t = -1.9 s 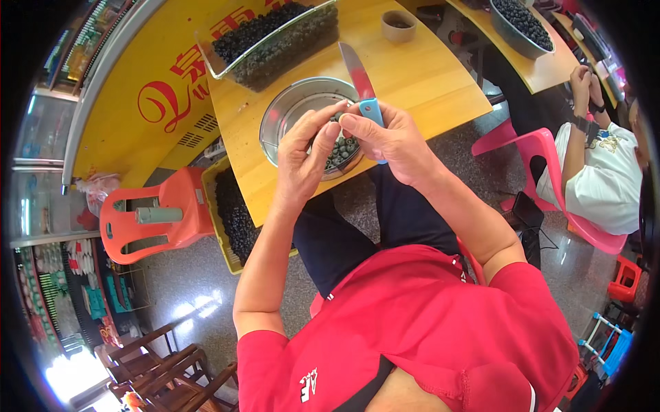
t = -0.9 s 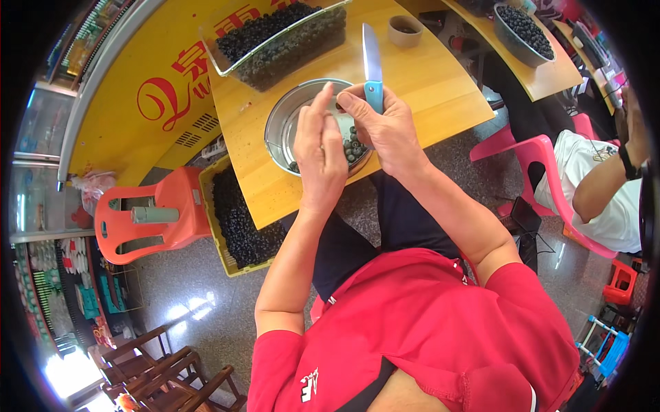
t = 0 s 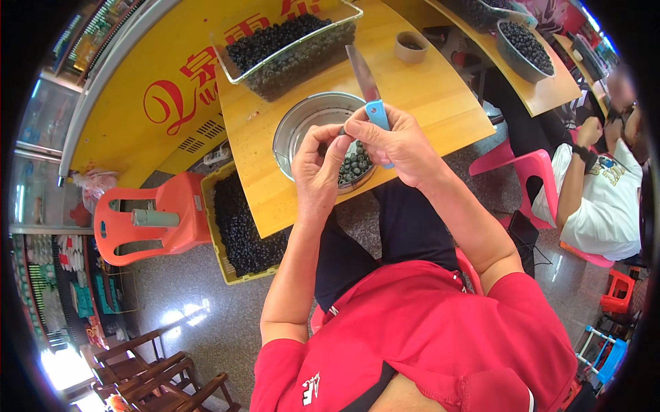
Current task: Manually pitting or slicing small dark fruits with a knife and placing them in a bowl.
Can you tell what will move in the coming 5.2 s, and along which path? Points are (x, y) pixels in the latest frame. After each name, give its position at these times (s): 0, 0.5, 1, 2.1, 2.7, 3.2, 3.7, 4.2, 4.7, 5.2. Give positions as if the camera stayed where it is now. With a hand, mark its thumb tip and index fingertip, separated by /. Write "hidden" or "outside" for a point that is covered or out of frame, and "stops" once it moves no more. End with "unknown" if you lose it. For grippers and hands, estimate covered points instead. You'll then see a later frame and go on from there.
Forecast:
knife with blue handle: (373, 100) (349, 136) (345, 138) (341, 127) (422, 98) (435, 100) (433, 101) (366, 119) (360, 120) (358, 122)
small dark fruit: (344, 132) (336, 135) (337, 136) (288, 171) hidden hidden hidden hidden hidden hidden
small dark fruit: hidden hidden hidden hidden hidden hidden (331, 136) (337, 144) (335, 149) (338, 156)
left hand: (345, 139)/(344, 130) (333, 144)/(330, 138) (336, 142)/(331, 134) (293, 178)/(282, 171) (223, 230)/(216, 228) (323, 170)/(316, 166) (333, 146)/(334, 134) (347, 156)/(343, 130) (338, 158)/(333, 142) (338, 163)/(335, 151)
right hand: (356, 121)/(353, 124) (358, 144)/(362, 132) (364, 146)/(364, 132) (332, 150)/(328, 158) (411, 108)/(415, 115) (421, 109)/(421, 114) (422, 108)/(421, 112) (349, 141)/(347, 141) (346, 142)/(343, 148) (346, 145)/(346, 151)

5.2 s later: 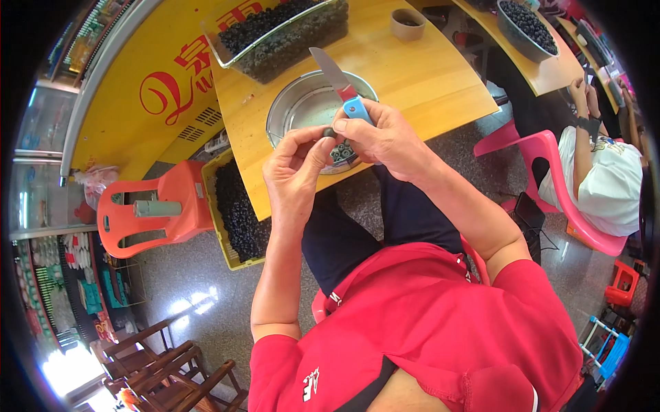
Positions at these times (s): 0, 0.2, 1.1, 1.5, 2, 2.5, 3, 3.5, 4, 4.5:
knife with blue handle: (350, 98) (350, 99) (328, 134) (331, 122) (378, 91) (382, 96) (376, 98) (378, 98) (376, 99) (361, 85)
small dark fruit: (330, 133) (327, 134) (318, 133) (315, 145) hidden hidden hidden hidden hidden hidden
left hand: (331, 141)/(328, 128) (328, 142)/(325, 128) (317, 140)/(315, 126) (314, 149)/(313, 134) (307, 109)/(311, 107) (326, 139)/(321, 132) (313, 146)/(300, 133) (307, 142)/(297, 139) (313, 140)/(300, 135) (331, 112)/(337, 94)
right hand: (338, 122)/(339, 128) (336, 126)/(336, 130) (352, 143)/(353, 130) (350, 131)/(354, 123) (384, 105)/(393, 106) (386, 108)/(397, 113) (380, 112)/(387, 111) (381, 112)/(388, 111) (379, 113)/(384, 114) (346, 100)/(340, 111)

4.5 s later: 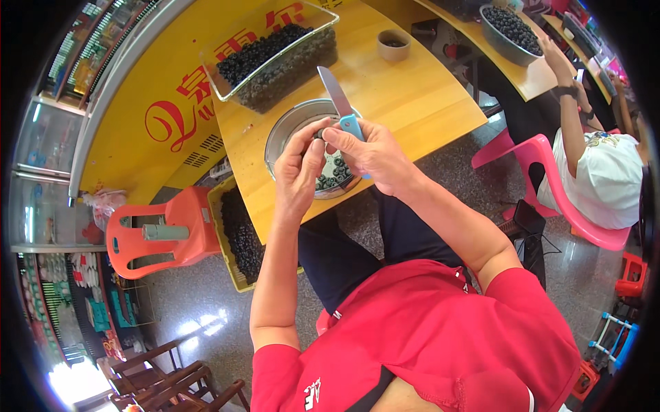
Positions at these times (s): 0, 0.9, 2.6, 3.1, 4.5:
knife with blue handle: (346, 114) (342, 122) (326, 150) (378, 100) (417, 88)
small dark fruit: (321, 135) (322, 144) (316, 152) (229, 208) hidden
left hand: (321, 142)/(326, 124) (322, 151)/(319, 143) (313, 155)/(316, 151) (224, 214)/(233, 204) (322, 170)/(308, 167)
right hand: (333, 130)/(329, 140) (333, 133)/(335, 152) (343, 155)/(344, 146) (371, 106)/(377, 104) (409, 95)/(406, 100)

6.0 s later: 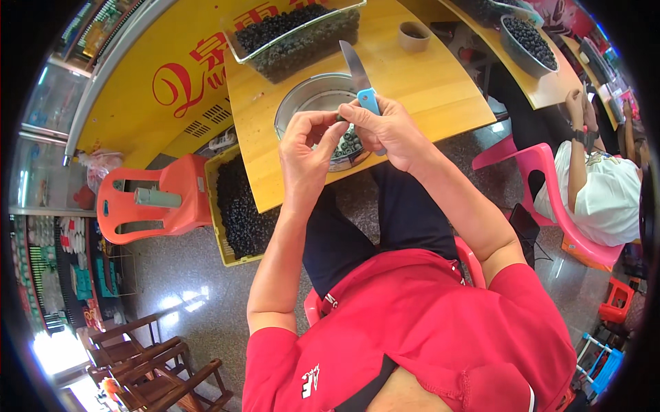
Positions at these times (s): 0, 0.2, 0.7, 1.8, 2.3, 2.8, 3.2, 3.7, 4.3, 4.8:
knife with blue handle: (364, 90) (360, 92) (361, 87) (346, 113) (357, 101) (376, 91) (405, 98) (403, 102) (408, 102) (395, 111)
small dark fruit: (342, 117) (340, 122) (338, 120) (336, 124) (332, 124) (308, 124) hidden hidden hidden hidden
left hand: (345, 127)/(336, 119) (339, 131)/(334, 122) (339, 128)/(334, 117) (331, 129)/(333, 121) (329, 131)/(330, 118) (299, 111)/(307, 113) (335, 143)/(318, 141) (332, 151)/(317, 148) (331, 155)/(321, 147) (335, 123)/(331, 119)
right hand: (348, 105)/(348, 116) (348, 108)/(351, 120) (345, 109)/(344, 110) (360, 121)/(363, 112) (344, 123)/(345, 131) (365, 105)/(361, 118) (395, 107)/(391, 119) (393, 111)/(388, 122) (397, 111)/(392, 122) (385, 120)/(380, 132)

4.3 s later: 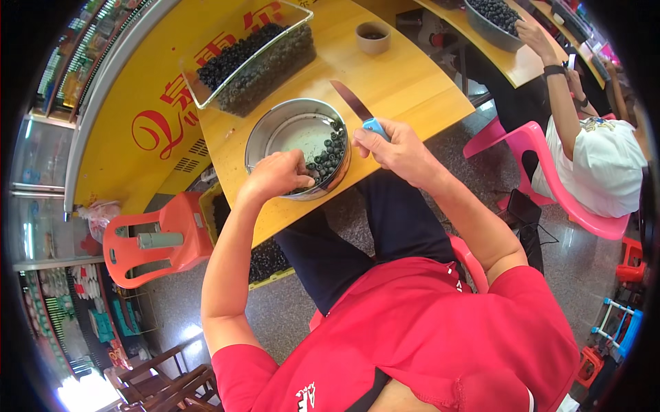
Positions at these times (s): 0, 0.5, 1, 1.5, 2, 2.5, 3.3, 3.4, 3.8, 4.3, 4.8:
knife with blue handle: (368, 118) (357, 130) (309, 126) (314, 122) (320, 120) (303, 157) (311, 138) (312, 136) (351, 119) (307, 155) (305, 157)
small dark fruit: hidden hidden (285, 147) (294, 150) (305, 154) (294, 159) (298, 166) (300, 167) (277, 144) (298, 154) (296, 158)
left hand: (308, 182)/(297, 174) (303, 152)/(299, 148) (278, 154)/(273, 145) (291, 159)/(286, 149) (307, 162)/(300, 150) (294, 166)/(291, 156) (301, 174)/(295, 163) (301, 174)/(296, 162) (274, 151)/(277, 143) (297, 161)/(293, 149) (293, 164)/(289, 153)
right hand: (357, 132)/(356, 143) (348, 144)/(346, 155) (296, 142)/(296, 153) (300, 145)/(300, 152) (310, 140)/(309, 147) (322, 161)/(319, 150) (305, 161)/(309, 166) (304, 156)/(308, 167) (337, 134)/(337, 144) (327, 158)/(329, 148) (328, 160)/(327, 149)

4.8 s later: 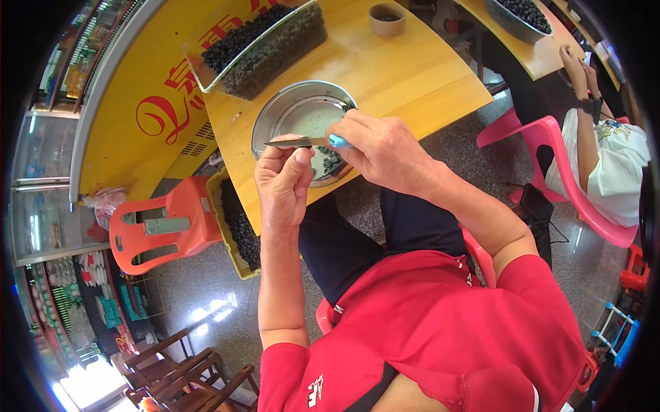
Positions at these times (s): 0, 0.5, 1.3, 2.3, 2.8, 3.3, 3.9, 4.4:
knife with blue handle: (315, 142) (312, 147) (309, 148) (360, 114) (340, 107) (333, 102) (309, 143) (310, 144)
small dark fruit: hidden hidden hidden hidden (319, 137) (316, 140) (298, 142) (298, 142)
left hand: (302, 149)/(298, 138) (301, 153)/(296, 141) (298, 158)/(295, 147) (318, 153)/(312, 143) (328, 145)/(313, 137) (317, 147)/(312, 136) (296, 149)/(295, 140) (297, 149)/(299, 138)
right hand: (339, 146)/(338, 134) (339, 149)/(334, 135) (338, 150)/(331, 138) (369, 124)/(373, 117) (329, 136)/(328, 137) (321, 129)/(320, 138) (331, 149)/(330, 135) (334, 148)/(330, 136)

